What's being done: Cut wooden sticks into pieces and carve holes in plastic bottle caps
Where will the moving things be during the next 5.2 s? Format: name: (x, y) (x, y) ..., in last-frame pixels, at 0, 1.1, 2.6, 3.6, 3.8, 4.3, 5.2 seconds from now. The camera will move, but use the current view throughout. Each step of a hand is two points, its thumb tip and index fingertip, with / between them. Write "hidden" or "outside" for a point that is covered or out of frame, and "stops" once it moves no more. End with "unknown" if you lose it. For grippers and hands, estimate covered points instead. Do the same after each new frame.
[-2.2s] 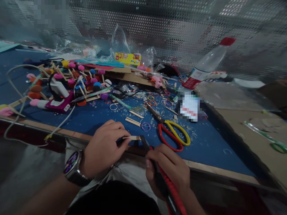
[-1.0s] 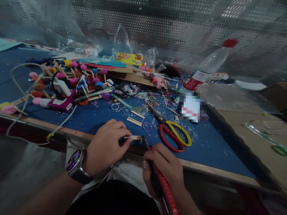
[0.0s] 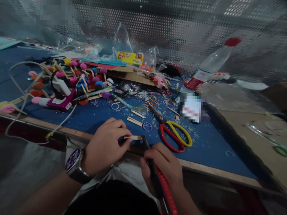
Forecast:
red and black utility knife: (160, 179) (151, 183) (159, 180) (156, 181) (156, 180) (156, 181) (155, 178)
left hand: (131, 137)/(132, 139) (130, 137)/(127, 144) (130, 137)/(128, 143) (134, 138)/(129, 143) (134, 138)/(130, 141) (138, 137)/(139, 142) (138, 137)/(141, 136)
right hand: (144, 157)/(144, 162) (142, 158)/(141, 169) (145, 156)/(145, 164) (143, 156)/(142, 165) stops

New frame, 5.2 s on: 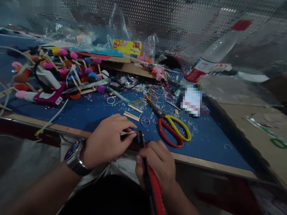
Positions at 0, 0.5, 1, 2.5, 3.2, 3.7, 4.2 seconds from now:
red and black utility knife: (152, 176) (151, 177) (155, 176) (150, 176) (157, 177) stops
left hand: (134, 133)/(137, 132) (136, 133)/(136, 138) stops

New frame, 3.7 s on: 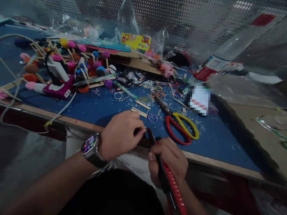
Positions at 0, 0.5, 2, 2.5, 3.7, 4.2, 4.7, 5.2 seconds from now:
red and black utility knife: (166, 172) (166, 172) (191, 181) (243, 138) (242, 126) stops
red and yellow scissors: (172, 116) (172, 116) (172, 116) (172, 116) (170, 112) (202, 110) (190, 140) (172, 151)
flat wooden craft stick: hidden hidden (142, 129) (140, 128) (153, 125) stops
left hand: (145, 128)/(142, 133) (145, 128)/(142, 133) (145, 128)/(141, 133) (142, 128)/(145, 125) (143, 128)/(148, 125) (143, 131)/(153, 125) (147, 128)/(153, 124) (146, 128)/(149, 127)
right hand: (151, 151)/(152, 161) (151, 149)/(152, 159) (167, 161)/(164, 169) (216, 130)/(217, 126) (178, 124)/(176, 116) (202, 127)/(200, 108) (188, 186)/(170, 130) outside/(158, 143)

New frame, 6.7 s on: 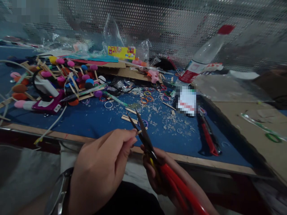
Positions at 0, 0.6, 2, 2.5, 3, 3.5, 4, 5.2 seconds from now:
red and yellow scissors: (156, 160) (153, 161) (144, 95) (146, 101) (148, 103) (147, 102) (147, 103) (150, 105)
left hand: (130, 140)/(135, 138) (128, 140)/(135, 138) (132, 76)/(132, 84) (134, 82)/(133, 91) (142, 83)/(133, 96) (141, 85)/(135, 94) (141, 85)/(134, 98) (143, 88)/(138, 102)
right hand: outside/(150, 153) (162, 187)/(145, 149) (140, 101)/(136, 93) (145, 106)/(139, 98) (147, 108)/(140, 98) (147, 108)/(141, 99) (146, 109)/(140, 98) (148, 109)/(142, 102)

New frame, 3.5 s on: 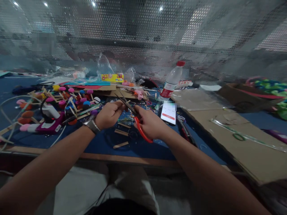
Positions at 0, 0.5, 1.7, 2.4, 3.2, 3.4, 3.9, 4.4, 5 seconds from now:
red and yellow scissors: (136, 118) (136, 119) (138, 120) (137, 120) (139, 112) (138, 114) (137, 118) stops
left hand: (128, 106)/(126, 112) (127, 107)/(125, 116) (129, 109)/(128, 119) (132, 110)/(127, 118) (130, 106)/(129, 115) (128, 105)/(126, 114) stops
right hand: (136, 122)/(131, 115) (136, 123)/(130, 114) (137, 124)/(132, 118) (136, 123)/(131, 115) (135, 115)/(136, 113) (133, 118)/(134, 114) (135, 121)/(135, 119) stops

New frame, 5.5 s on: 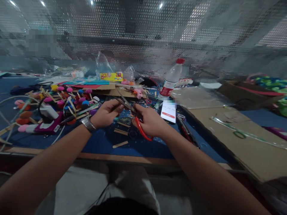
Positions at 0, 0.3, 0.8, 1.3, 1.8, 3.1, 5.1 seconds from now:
short wooden stick piece: hidden hidden hidden hidden (124, 104) (126, 120) hidden
left hand: (127, 106)/(125, 111) (127, 107)/(125, 110) (128, 107)/(125, 112) (127, 107)/(125, 111) (126, 105)/(128, 109) (120, 123)/(122, 123) (121, 127)/(125, 130)
right hand: (134, 120)/(134, 117) (134, 120)/(134, 117) (135, 119)/(134, 116) (135, 119)/(133, 117) (135, 117)/(132, 111) (127, 120)/(131, 118) unknown

